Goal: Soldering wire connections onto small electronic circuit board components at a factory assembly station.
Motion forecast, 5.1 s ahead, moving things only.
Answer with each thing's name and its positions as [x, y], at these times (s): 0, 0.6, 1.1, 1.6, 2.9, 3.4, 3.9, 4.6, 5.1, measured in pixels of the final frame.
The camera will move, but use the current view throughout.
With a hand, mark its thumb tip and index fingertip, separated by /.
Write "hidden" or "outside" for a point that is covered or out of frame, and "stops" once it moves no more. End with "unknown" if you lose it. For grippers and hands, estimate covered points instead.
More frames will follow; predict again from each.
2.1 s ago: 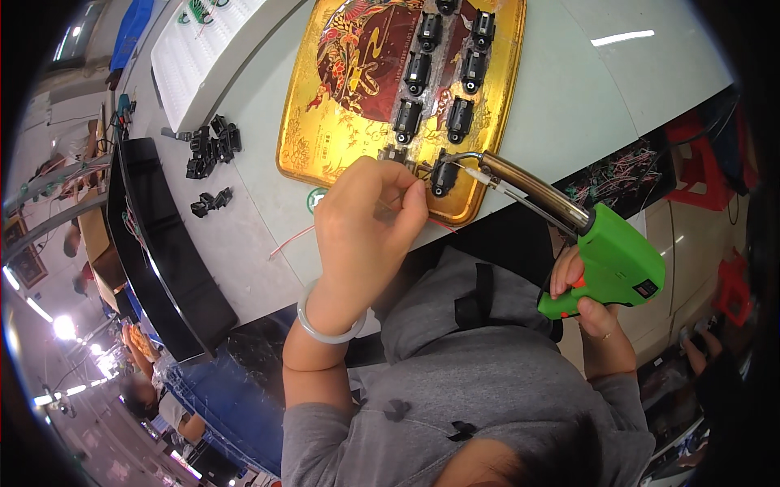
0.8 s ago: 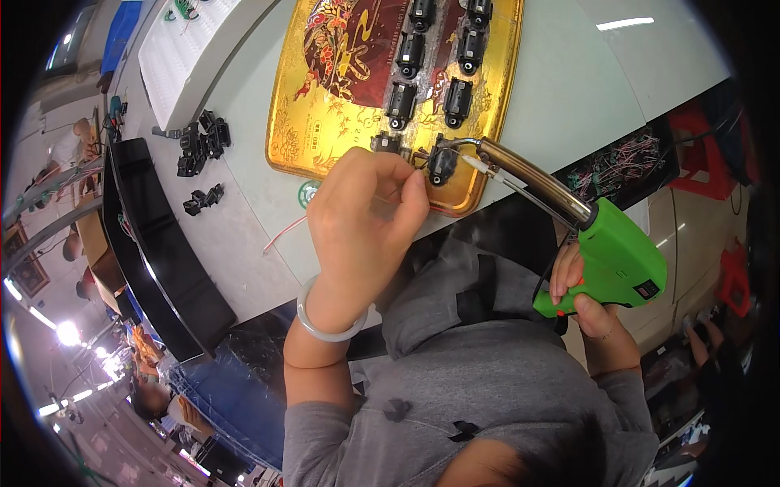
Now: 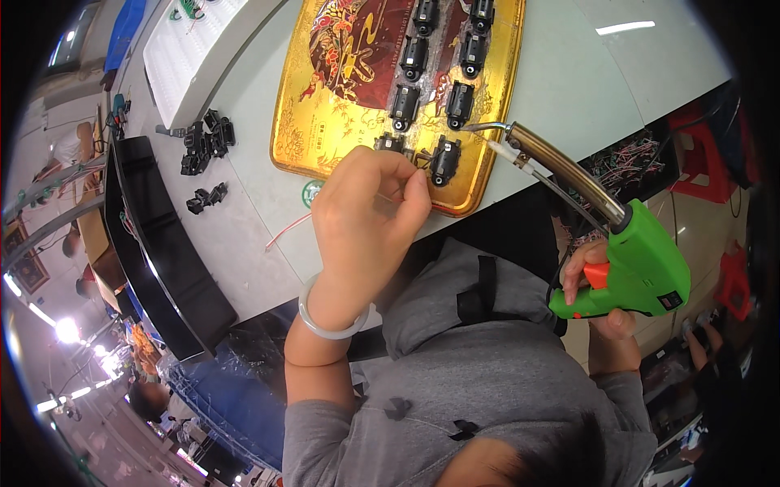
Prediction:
green soldering gun: [631, 241] [623, 227] [629, 227] [631, 226] [623, 215] [619, 212] [614, 220] [628, 229] [674, 76]
small green circuit board with wires: [388, 198] [387, 199] hidden hidden [354, 183] [353, 180] [351, 180] [350, 178] [358, 183]
left hand: [412, 175]/[402, 179] [411, 175]/[402, 177] [430, 210]/[420, 185] [415, 198]/[419, 184] [414, 197]/[415, 201] [416, 195]/[414, 201] [416, 196]/[414, 200] [416, 191]/[414, 197] [424, 194]/[417, 201]
right hand: [626, 321]/[581, 260] [624, 319]/[579, 254] [629, 313]/[583, 255] [632, 312]/[587, 254] [633, 289]/[599, 264] [629, 286]/[597, 265] [620, 295]/[593, 273] [622, 302]/[591, 268] [684, 173]/[636, 102]

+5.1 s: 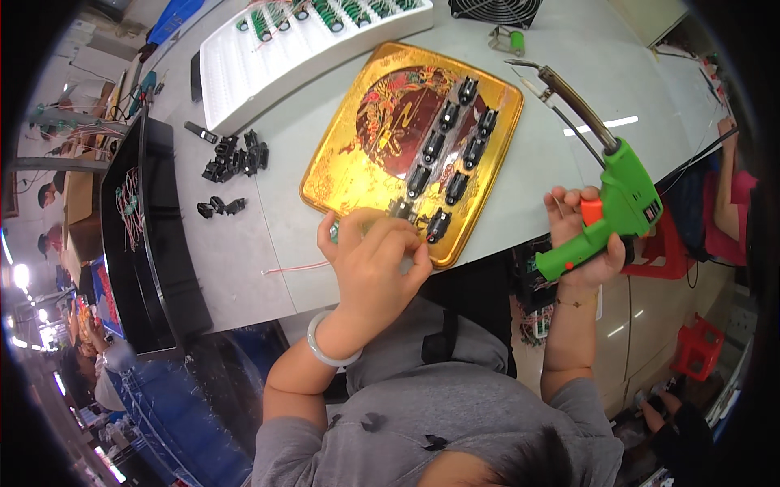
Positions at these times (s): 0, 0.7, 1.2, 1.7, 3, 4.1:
green soldering gun: [619, 173] [597, 151] [602, 149] [567, 140] [571, 163] [562, 133]
gold decorated tin lid: [414, 149] [414, 149] [414, 149] [414, 149] [414, 149] [384, 178]
small green circuit board with wires: [369, 228] [370, 226] [375, 221] [359, 236] [135, 181] hidden
small black plastic component: [438, 225] [438, 225] [438, 225] [415, 208] hidden hidden
left hand: [416, 247]/[412, 250] [417, 246]/[413, 249] [378, 232]/[356, 225] [357, 246]/[356, 232] [117, 186]/[122, 188] [234, 208]/[228, 193]
right hand: [618, 243]/[585, 194] [599, 211]/[572, 166] [604, 213]/[572, 168] [572, 209]/[535, 165] [563, 216]/[531, 177] [567, 199]/[535, 151]

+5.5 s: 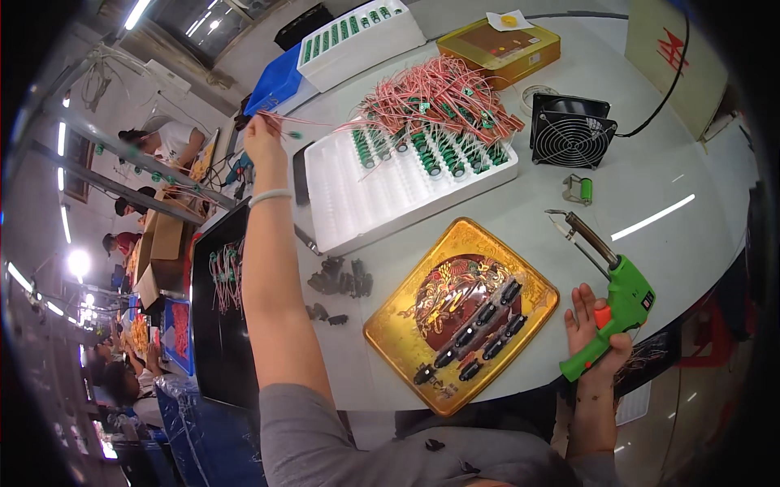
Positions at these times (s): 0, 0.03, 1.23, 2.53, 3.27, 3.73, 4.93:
green soldering gun: [623, 282] [624, 284] [553, 408] [540, 387] [589, 353] [601, 358] [548, 409]
small green circuit board with wires: [264, 121] [259, 121] [446, 456] [454, 436] [390, 347] [395, 369] [418, 382]
left hand: [263, 118]/[270, 118] [252, 116]/[258, 116] [453, 460]/[437, 451] [465, 439]/[462, 437] [406, 332]/[400, 340] [421, 364]/[418, 367] [439, 374]/[433, 376]
right hand: [615, 343]/[598, 307] [615, 343]/[598, 306] [488, 462]/[511, 412] [489, 439]/[504, 398] [541, 400]/[556, 343] [567, 419]/[569, 374] [524, 449]/[526, 434]

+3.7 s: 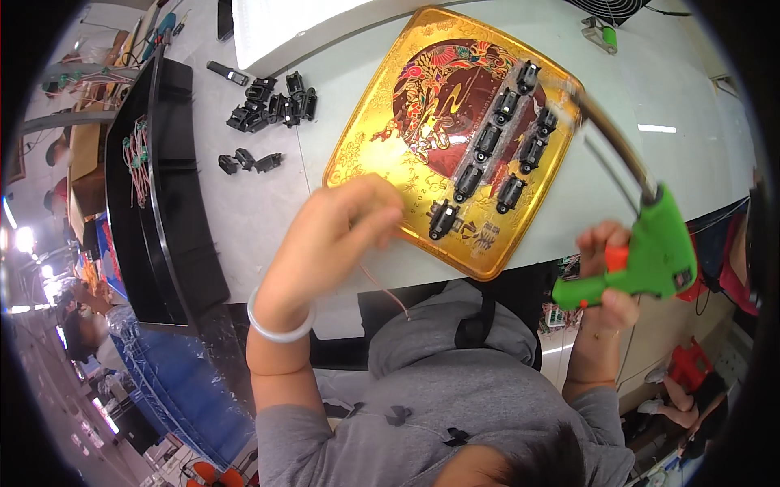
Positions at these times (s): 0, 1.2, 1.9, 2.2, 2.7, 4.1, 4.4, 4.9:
green soldering gun: [656, 225] [579, 288] [574, 290] [583, 290] [597, 291] [596, 285] [592, 291] [587, 280]
small green circuit board with wires: [356, 224] [393, 245] [393, 244] [393, 244] [389, 241] hidden [372, 226] [376, 213]
left hand: [397, 213]/[393, 218] [423, 231]/[415, 234] [422, 226]/[413, 232] [422, 227]/[413, 232] [419, 226]/[410, 231] [425, 262]/[424, 250] [405, 252]/[410, 249] [413, 243]/[415, 245]
right hand: [611, 306]/[612, 241] [553, 347]/[546, 323] [544, 345]/[540, 329] unknown

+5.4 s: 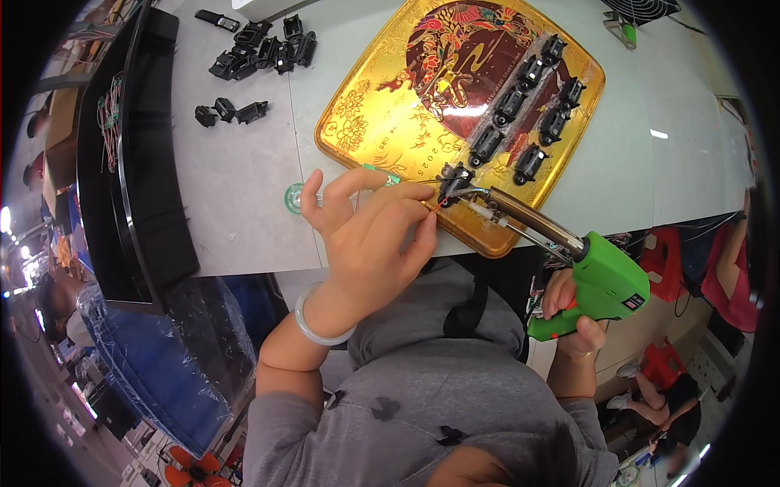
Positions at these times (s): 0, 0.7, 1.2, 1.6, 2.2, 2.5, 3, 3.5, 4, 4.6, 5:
green soldering gun: [595, 263] [594, 267] [589, 279] [589, 295] [617, 290] [624, 284] [657, 192] [633, 174] [632, 175] [625, 188] [680, 151]
small green circuit board with wires: [381, 174] [384, 174] [382, 173] [381, 174] [382, 174] [382, 173] [380, 180] [271, 174] [48, 130] hidden hidden
small black plastic component: [453, 185] [453, 185] [453, 185] [453, 185] [453, 185] [453, 185] [453, 185] [402, 193] hidden hidden hidden
right hand: [586, 322]/[564, 303] [581, 324]/[563, 309] [571, 338]/[554, 313] [563, 353]/[552, 314] [596, 363]/[573, 296] [603, 356]/[580, 290] [638, 281]/[610, 203] [617, 257]/[592, 190] [618, 249]/[594, 186] [609, 270]/[579, 209] [661, 230]/[642, 164]

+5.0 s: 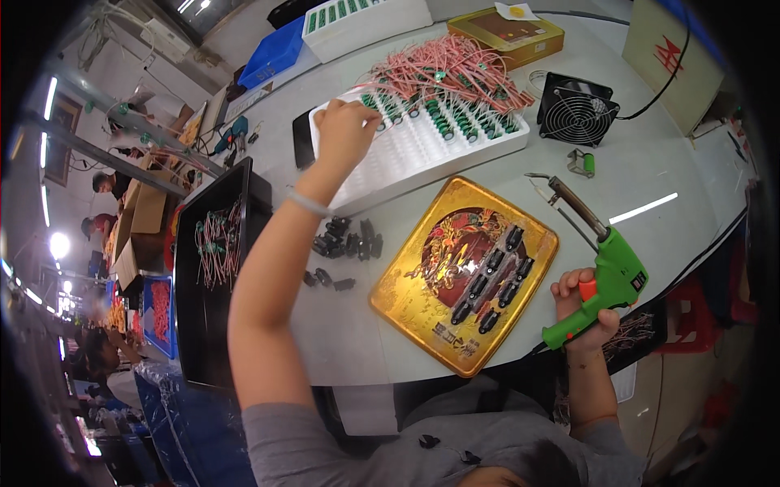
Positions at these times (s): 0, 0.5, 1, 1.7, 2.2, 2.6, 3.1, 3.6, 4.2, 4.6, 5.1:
green soldering gun: [613, 256] [600, 261] [601, 260] [604, 258] [605, 261] [621, 289] [588, 343] [570, 347] [555, 311] [586, 318] [589, 359]
small green circuit board with wires: [369, 118] [349, 107] [346, 92] [335, 113] [214, 102] [435, 418] [496, 396] [502, 394] [480, 376] [464, 363] [447, 348]
left hand: [375, 124]/[375, 122] [349, 102]/[349, 106] [338, 87]/[339, 89] [337, 113]/[341, 103] [206, 99]/[199, 94] [411, 403]/[412, 404] [489, 396]/[486, 398] [498, 398]/[498, 384] [389, 358]/[382, 356] [447, 344]/[443, 341] [468, 334]/[463, 334]
right hand: [605, 319]/[584, 281] [599, 315]/[577, 283] [597, 312]/[574, 276] [600, 312]/[577, 277] [600, 315]/[576, 276] [595, 353]/[577, 294] [517, 398]/[548, 344] [512, 395]/[529, 357] [516, 370]/[526, 323] [557, 366]/[550, 325] [576, 401]/[564, 376]

